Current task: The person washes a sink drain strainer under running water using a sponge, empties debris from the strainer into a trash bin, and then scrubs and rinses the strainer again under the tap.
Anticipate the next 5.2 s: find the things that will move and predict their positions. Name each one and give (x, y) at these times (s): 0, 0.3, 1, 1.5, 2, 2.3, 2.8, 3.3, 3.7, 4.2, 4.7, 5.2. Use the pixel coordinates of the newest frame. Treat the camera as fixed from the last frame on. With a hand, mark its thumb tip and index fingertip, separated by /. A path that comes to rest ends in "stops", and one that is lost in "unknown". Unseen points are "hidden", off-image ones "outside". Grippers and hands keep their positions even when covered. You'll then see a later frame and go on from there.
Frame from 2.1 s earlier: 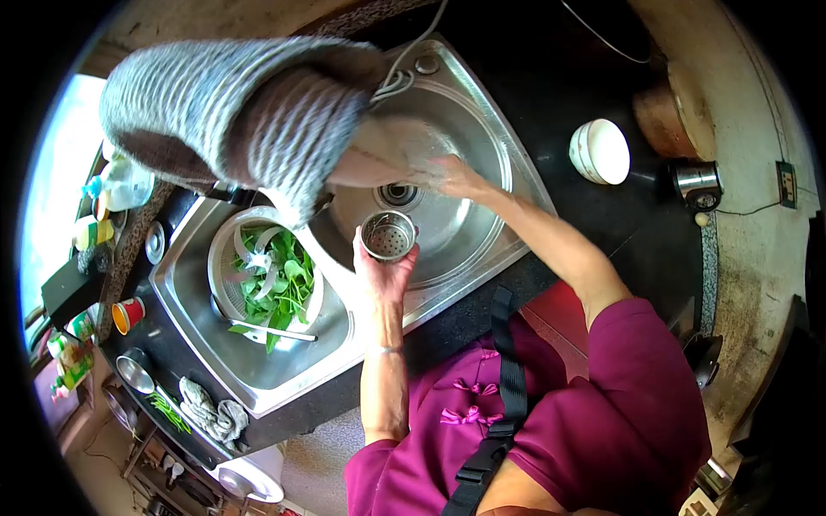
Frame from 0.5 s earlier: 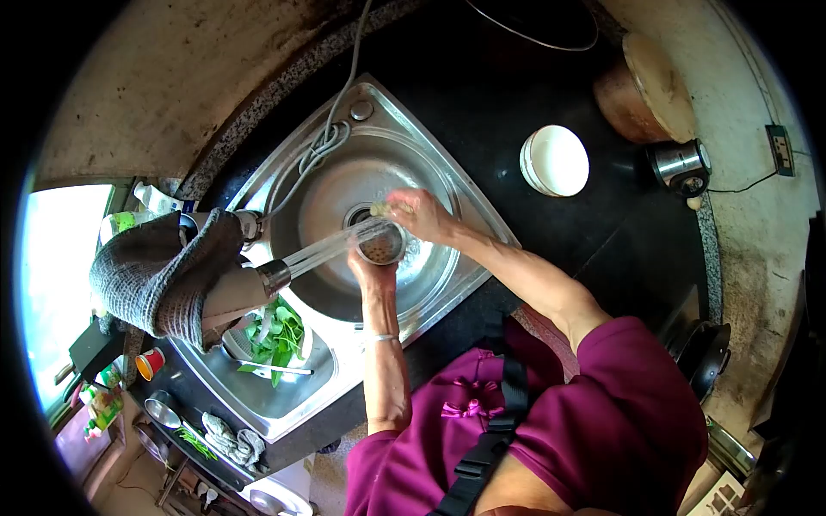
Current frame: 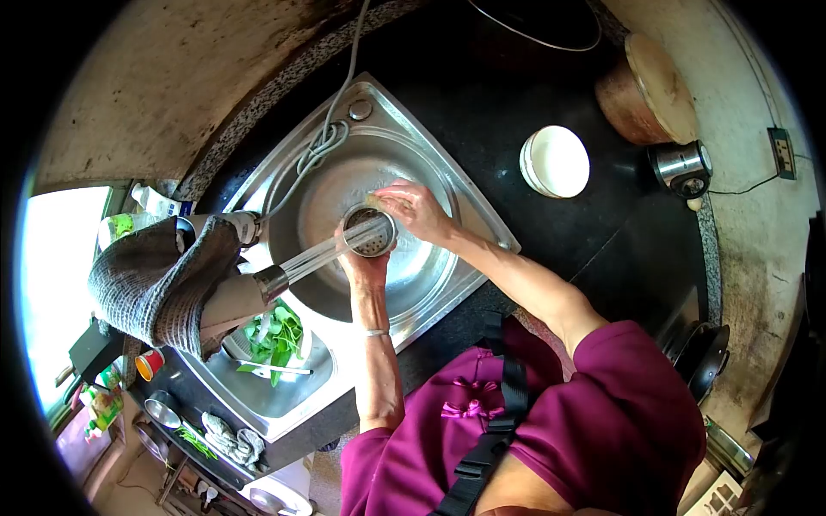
perforated metal drain strainer: (369, 232) (372, 240) (382, 242) (380, 232) (387, 238) (385, 238) (383, 232) (378, 232) (373, 234) (368, 231) (367, 223) (368, 221)
yellowish scrubbing sponge: (376, 200) (372, 209) (406, 163) hidden hidden hidden (397, 218) (400, 231) (403, 232) (411, 232) (421, 235) (418, 222)
left hand: (339, 223)/(359, 211) (345, 227)/(367, 219) (358, 231)/(372, 218) (351, 228)/(365, 214) (361, 227)/(375, 218) (362, 221)/(376, 214) (352, 224)/(365, 214) (350, 221)/(363, 218) (349, 224)/(357, 219) (353, 219)/(362, 218) (365, 218)/(355, 215) (367, 228)/(354, 214)
right hand: (383, 200)/(378, 190) (369, 218)/(366, 210) (422, 159)/(411, 156) (392, 248)/(391, 242) (399, 253)/(403, 252) (401, 249)/(403, 246) (401, 215)/(395, 210) (410, 230)/(402, 229) (404, 227)/(402, 212) (410, 240)/(407, 217) (422, 246)/(418, 225) (422, 223)/(416, 206)

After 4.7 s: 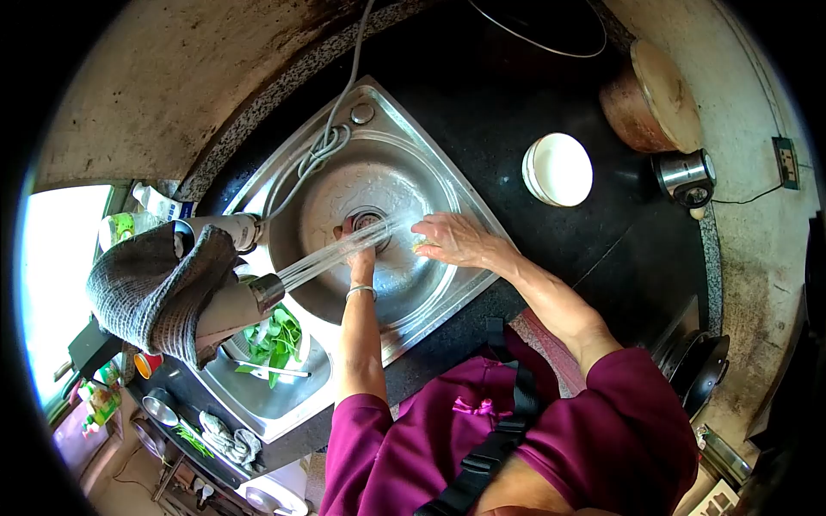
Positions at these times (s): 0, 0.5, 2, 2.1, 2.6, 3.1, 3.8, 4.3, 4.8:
knotted gray power cord: (324, 148) (324, 148) (336, 140) (334, 139) (308, 158) (296, 173) (320, 181) (324, 179) (331, 160)
left hand: (366, 222)/(355, 219) (367, 232)/(354, 218) (348, 149)/(326, 122) (345, 147)/(325, 124) (325, 156)/(310, 145) (322, 172)/(307, 152) (328, 184)/(305, 157) (335, 181)/(312, 153) (340, 164)/(319, 143)
right hand: (422, 253)/(418, 231) (422, 229)/(417, 212) (389, 111)/(384, 108) (374, 111)/(368, 109) (320, 136)/(316, 134) (324, 136)/(313, 136) (273, 201)/(266, 188) (276, 204)/(255, 195) (371, 117)/(370, 108)

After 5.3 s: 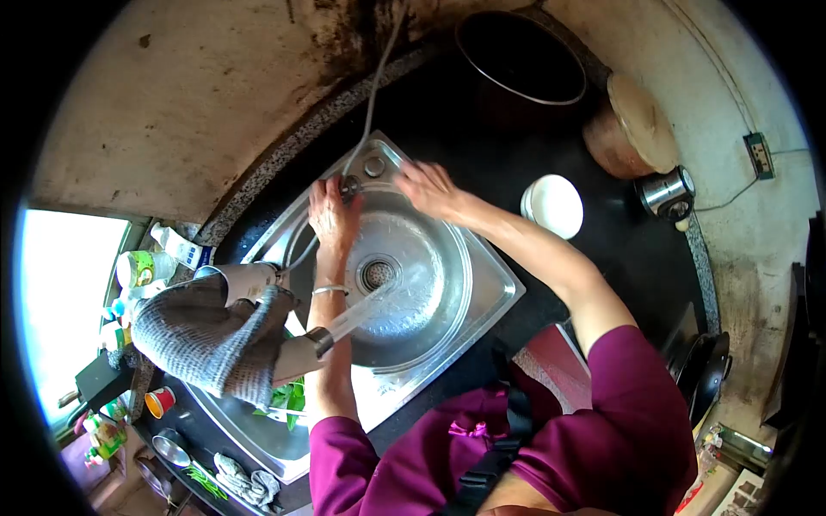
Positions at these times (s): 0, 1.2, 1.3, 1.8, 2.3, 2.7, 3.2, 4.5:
yellowish scrubbing sponge: hidden (497, 294) (496, 306) (415, 386) (374, 385) (343, 382) (311, 359) (406, 271)
knotted gray power cord: (345, 190) (323, 215) stops
white colander with leafy greens and utensils: (284, 397) (284, 397) (284, 397) (284, 397) (284, 397) (284, 397) (284, 397) (280, 364)
left hand: (357, 198)/(341, 178) (383, 347)/(370, 333) (375, 361)/(362, 347) (334, 400)/(322, 390) (341, 414)/(329, 401) (349, 406)/(322, 392) (349, 401)/(320, 386) (280, 411)/(282, 408)
right hand: (408, 191)/(399, 178) (502, 287)/(501, 285) (497, 302)/(496, 302) (409, 388)/(411, 383) (368, 398)/(363, 392) (351, 392)/(347, 393) (327, 373)/(317, 373) (410, 258)/(401, 263)

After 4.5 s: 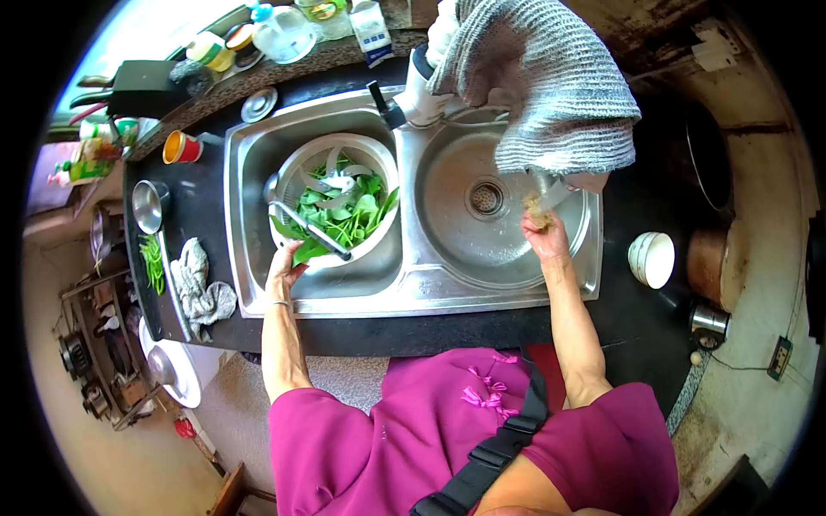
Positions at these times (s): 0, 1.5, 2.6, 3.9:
perforated metal drain strainer: hidden (341, 208) (341, 208) (324, 211)
yellowish scrubbing sponge: (537, 210) (509, 225) (507, 221) (474, 238)
white colander with leafy greens and utensils: (336, 200) (189, 219) (191, 205) (191, 205)
left hand: (299, 241)/(302, 241) (178, 281)/(184, 273) (335, 211)/(324, 199) (326, 235)/(325, 231)
right hand: (549, 204)/(537, 201) (526, 210)/(522, 200) (511, 224)/(518, 201) (487, 248)/(481, 225)

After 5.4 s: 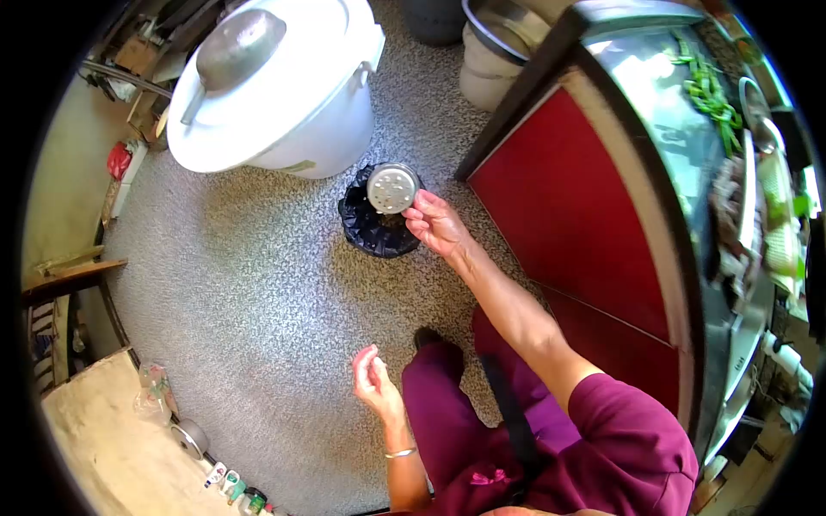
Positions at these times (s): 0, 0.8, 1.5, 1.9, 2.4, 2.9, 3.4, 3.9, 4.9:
perforated metal drain strainer: (707, 381) (707, 381) (707, 381) (707, 381) (707, 381) (707, 381) (707, 381) (707, 381) (717, 401)
perforated metal drain strainer: (392, 188) (395, 198) (399, 210) (527, 357) (748, 422) (751, 409) (752, 357) (755, 390) (725, 394)
left hand: (377, 358)/(376, 352) (388, 294)/(385, 287) (390, 311)/(389, 301) (487, 401)/(454, 352) (746, 429)/(758, 399) (746, 416)/(747, 411) (757, 360)/(752, 364) (762, 385)/(758, 389) (731, 390)/(728, 392)
right hand: (418, 194)/(414, 196) (415, 201)/(413, 205) (423, 207)/(421, 210) (556, 400)/(556, 386) (734, 457)/(744, 449) (748, 427)/(754, 423) (741, 431)/(739, 430) (716, 426)/(715, 421) (713, 412)/(712, 414)

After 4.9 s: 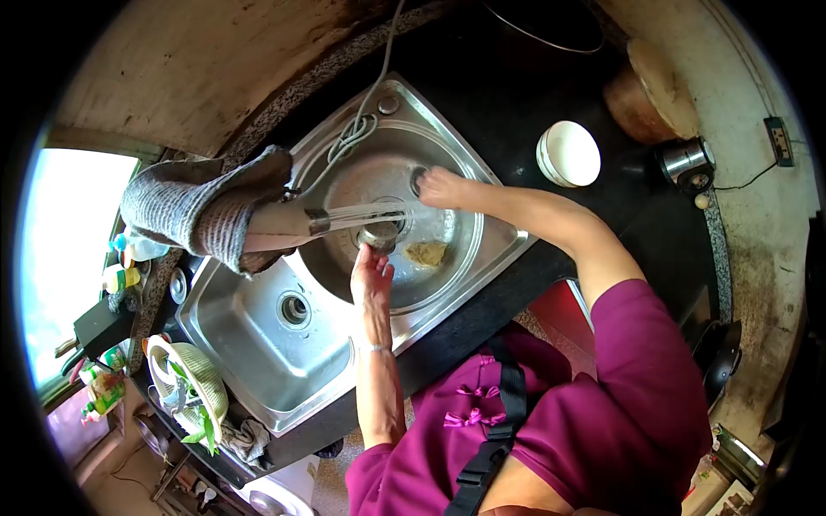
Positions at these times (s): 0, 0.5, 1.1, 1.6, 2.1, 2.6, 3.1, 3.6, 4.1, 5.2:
perforated metal drain strainer: (422, 182) (418, 181) (427, 183) (435, 159) (419, 68) stops
perforated metal drain strainer: (378, 233) (404, 219) (405, 210) (413, 197) (407, 195) (399, 194) (404, 208) (407, 202) (404, 202) (401, 211)
yellowish scrubbing sponge: (426, 253) (426, 253) (426, 253) (426, 253) (426, 253) (431, 249) (402, 188) (407, 184) (404, 192) hidden
left hand: (362, 245)/(369, 245) (390, 221)/(396, 221) (392, 210)/(400, 205) (391, 200)/(405, 195) (387, 199)/(398, 196) (400, 201)/(400, 198) (407, 216)/(404, 207) (401, 217)/(397, 211) (399, 218)/(396, 210) (408, 218)/(409, 213)
right hand: (434, 201)/(440, 199) (432, 196)/(435, 195) (444, 172)/(446, 181) (457, 144)/(463, 154) (426, 131)/(430, 129) (441, 252)/(438, 249) (406, 193)/(407, 190) (405, 178)/(412, 185) (402, 190)/(408, 194) (409, 201)/(410, 201)

